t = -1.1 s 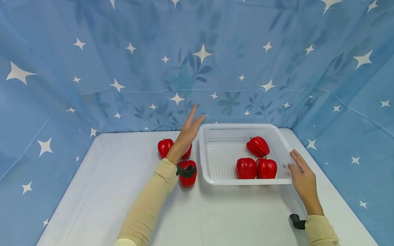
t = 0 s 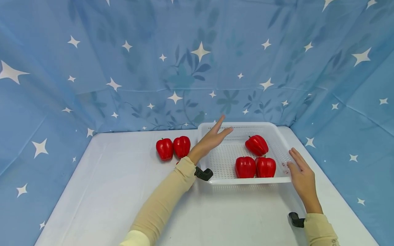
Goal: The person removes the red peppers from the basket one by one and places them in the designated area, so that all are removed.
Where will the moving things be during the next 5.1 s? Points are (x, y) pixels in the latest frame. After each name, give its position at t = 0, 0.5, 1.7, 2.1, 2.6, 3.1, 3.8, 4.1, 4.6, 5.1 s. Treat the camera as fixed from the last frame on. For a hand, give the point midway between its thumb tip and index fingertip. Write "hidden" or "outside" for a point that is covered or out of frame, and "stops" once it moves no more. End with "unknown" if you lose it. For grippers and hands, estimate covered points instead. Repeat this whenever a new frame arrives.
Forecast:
red bell pepper: (245, 167) (245, 167) (245, 167) (245, 167) (246, 168) (245, 168) (242, 165) (242, 162) (238, 157) (232, 152)
left hand: (232, 121) (240, 131) (248, 157) (249, 161) (249, 165) (249, 165) (247, 159) (247, 154) (242, 149) (235, 144)

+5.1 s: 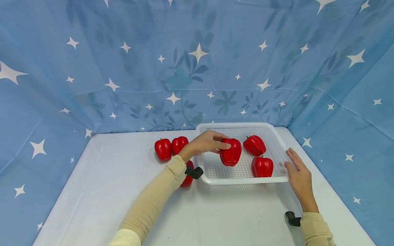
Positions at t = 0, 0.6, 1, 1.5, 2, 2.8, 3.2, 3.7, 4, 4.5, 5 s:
red bell pepper: (230, 152) (221, 152) (212, 151) (199, 151) (188, 152) (168, 160) (162, 168) (163, 173) (163, 174) stops
left hand: (232, 144) (222, 143) (213, 143) (199, 142) (187, 144) (167, 153) (162, 159) (163, 165) (163, 167) (163, 169) (160, 159)

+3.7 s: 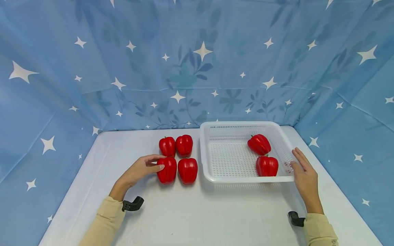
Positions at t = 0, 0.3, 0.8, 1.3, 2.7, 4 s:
left hand: (167, 163) (168, 165) (168, 167) (164, 157) (180, 126) (225, 118)

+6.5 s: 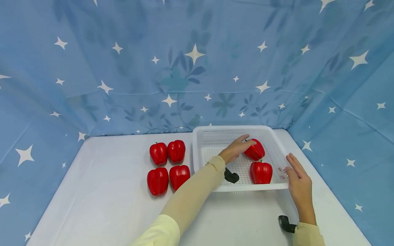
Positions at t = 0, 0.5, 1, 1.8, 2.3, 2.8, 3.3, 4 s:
red bell pepper: (254, 150) (255, 150) (257, 150) (253, 147) (246, 143) (239, 138) (224, 135) (203, 132)
left hand: (256, 138) (257, 143) (257, 145) (254, 140) (246, 134) (240, 129) (224, 125) (200, 123)

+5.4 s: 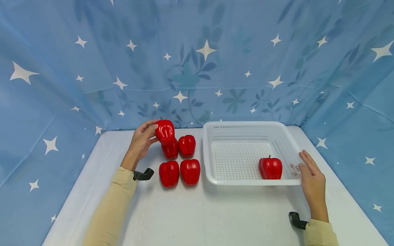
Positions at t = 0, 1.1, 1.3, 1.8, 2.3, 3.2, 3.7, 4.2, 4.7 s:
red bell pepper: (164, 132) (152, 147) (153, 148) stops
left hand: (159, 123) (148, 138) (149, 140) (150, 140) (145, 132) (149, 117) (168, 114) (184, 110) (197, 107)

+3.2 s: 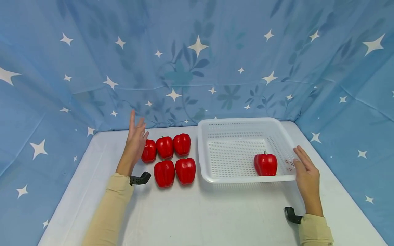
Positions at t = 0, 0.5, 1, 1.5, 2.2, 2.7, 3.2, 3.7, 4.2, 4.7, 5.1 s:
left hand: (142, 117) (161, 113) (177, 109) (190, 106) (209, 101) (223, 102) (248, 112) (267, 127) (275, 146) (276, 154) (275, 161)

